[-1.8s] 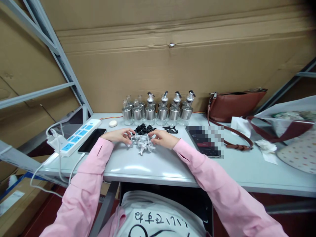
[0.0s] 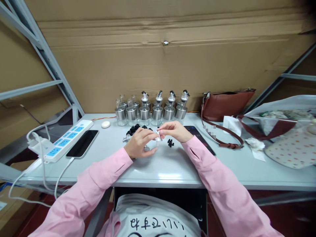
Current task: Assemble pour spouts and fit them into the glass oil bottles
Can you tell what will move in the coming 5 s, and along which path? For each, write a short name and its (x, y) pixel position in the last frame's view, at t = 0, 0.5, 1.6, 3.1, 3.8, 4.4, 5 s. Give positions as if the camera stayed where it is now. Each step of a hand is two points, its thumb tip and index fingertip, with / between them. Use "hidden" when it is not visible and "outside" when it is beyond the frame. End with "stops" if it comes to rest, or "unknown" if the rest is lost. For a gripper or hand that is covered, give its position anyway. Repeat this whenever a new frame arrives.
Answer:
right hand: (159, 133)/(158, 132) (163, 133)/(166, 133) (160, 138)/(159, 139) (164, 128)/(163, 124) (163, 127)/(163, 130) (162, 126)/(156, 130) (160, 127)/(156, 132)

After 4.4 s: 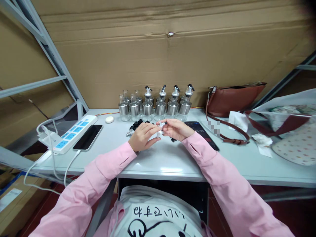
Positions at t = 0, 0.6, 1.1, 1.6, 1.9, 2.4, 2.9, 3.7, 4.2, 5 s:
silver pour spout: (161, 130) (160, 129) (160, 129) (163, 123) (163, 123) (163, 122) (164, 122) (165, 123) (169, 118) (162, 122)
black spout stopper: hidden hidden hidden hidden hidden (147, 126) (155, 124) (156, 124) (157, 126) (158, 128)
left hand: (160, 139)/(163, 129) (160, 139)/(162, 129) (160, 139)/(162, 128) (150, 131)/(154, 123) (146, 129)/(149, 124) (146, 127)/(150, 126) (151, 130)/(156, 130) (153, 129)/(154, 125) (154, 131)/(154, 128) (155, 132)/(156, 129)
right hand: (165, 120)/(159, 124) (163, 121)/(160, 126) (162, 121)/(161, 125) (164, 117)/(160, 120) (164, 118)/(160, 119) (165, 117)/(162, 118) (164, 115)/(160, 119) (165, 116)/(161, 119) (171, 110)/(167, 115) (164, 117)/(166, 121)

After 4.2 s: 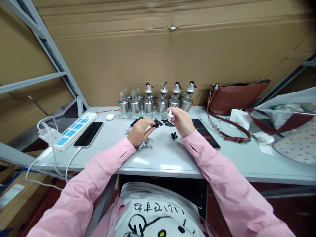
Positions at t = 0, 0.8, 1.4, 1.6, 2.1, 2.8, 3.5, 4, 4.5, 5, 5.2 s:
silver pour spout: (170, 115) (163, 119) (162, 122) (162, 123) (163, 124) (163, 124) (163, 124) (161, 123) stops
black spout stopper: (157, 123) (159, 125) (158, 126) (159, 129) (160, 130) (160, 130) (159, 127) (158, 125) stops
left hand: (155, 128)/(155, 125) (156, 130)/(157, 126) (156, 131)/(156, 120) (158, 134)/(160, 120) (159, 135)/(163, 122) (159, 134)/(162, 124) (156, 131)/(160, 120) (155, 128)/(159, 119) (157, 129)/(156, 120) (157, 129)/(156, 123) (156, 129)/(155, 124)
right hand: (172, 107)/(168, 112) (166, 114)/(167, 118) (164, 118)/(167, 120) (162, 122)/(166, 120) (162, 122)/(165, 120) (162, 122)/(166, 122) (162, 122)/(165, 121) (161, 129)/(161, 122) stops

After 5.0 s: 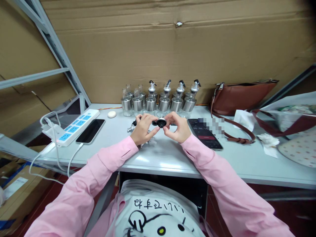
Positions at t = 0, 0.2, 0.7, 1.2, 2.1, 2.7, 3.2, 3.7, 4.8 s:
black spout stopper: (161, 122) (160, 124) (160, 125) (159, 126) (159, 127) (157, 124) (159, 125) (160, 128) (157, 129)
left hand: (159, 127)/(159, 121) (159, 127)/(158, 123) (157, 129)/(157, 126) (156, 131)/(156, 128) (156, 131)/(154, 129) (157, 129)/(161, 119) (161, 129)/(159, 122) (161, 131)/(163, 123) (159, 129)/(162, 127)
right hand: (164, 129)/(165, 123) (164, 129)/(164, 122) (164, 130)/(161, 122) (162, 132)/(160, 124) (163, 132)/(163, 128) (158, 129)/(164, 123) (160, 126)/(164, 124) (162, 128)/(165, 124) (178, 126)/(175, 124)

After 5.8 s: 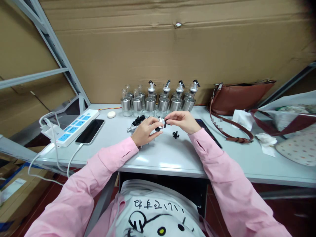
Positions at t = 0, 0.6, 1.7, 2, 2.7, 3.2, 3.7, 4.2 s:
silver pour spout: (160, 124) (161, 126) (163, 130) (163, 130) (164, 130) (161, 129) (163, 131) (162, 131)
black spout stopper: (158, 129) (159, 130) (159, 133) (159, 133) (160, 134) (158, 133) (159, 137) (159, 137)
left hand: (162, 132)/(163, 127) (161, 131)/(168, 124) (161, 134)/(165, 130) (161, 134)/(164, 129) (162, 135)/(164, 132) (161, 135)/(161, 130) (163, 138)/(164, 135) (163, 139)/(163, 134)
right hand: (165, 123)/(165, 120) (167, 119)/(167, 117) (166, 121)/(167, 121) (165, 121)/(167, 122) (165, 123)/(169, 122) (167, 125)/(166, 120) (170, 131)/(160, 121) (170, 129)/(160, 119)

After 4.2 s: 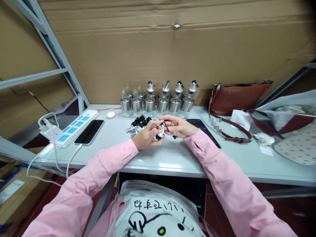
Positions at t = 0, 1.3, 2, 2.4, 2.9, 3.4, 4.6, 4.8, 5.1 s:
silver pour spout: (161, 132) (161, 133) (160, 131) (161, 132) (161, 133) (162, 128) (178, 116) (180, 114) (180, 112)
black spout stopper: (159, 137) (159, 139) (159, 137) (160, 138) (160, 140) (159, 134) (177, 120) (178, 118) (178, 115)
black spout lever cap: (164, 125) (164, 128) (161, 124) (162, 125) (162, 125) (164, 121) (179, 109) (183, 112) (183, 111)
glass oil bottle with steel sleeve: (137, 105) (137, 105) (137, 105) (137, 105) (137, 105) (137, 105) (138, 102) (142, 99) (165, 124)
left hand: (162, 139)/(162, 134) (163, 141)/(162, 136) (166, 140)/(159, 130) (166, 142)/(159, 129) (167, 146)/(159, 134) (163, 136)/(161, 128) (138, 87)/(131, 74) (147, 80)/(138, 69) (169, 103)/(164, 94)
right hand: (169, 129)/(159, 120) (168, 132)/(170, 121) (167, 130)/(160, 131) (167, 132)/(160, 132) (166, 134)/(161, 134) (166, 123)/(160, 126) (180, 104)/(178, 113) (181, 105)/(182, 108) (181, 106)/(184, 105)

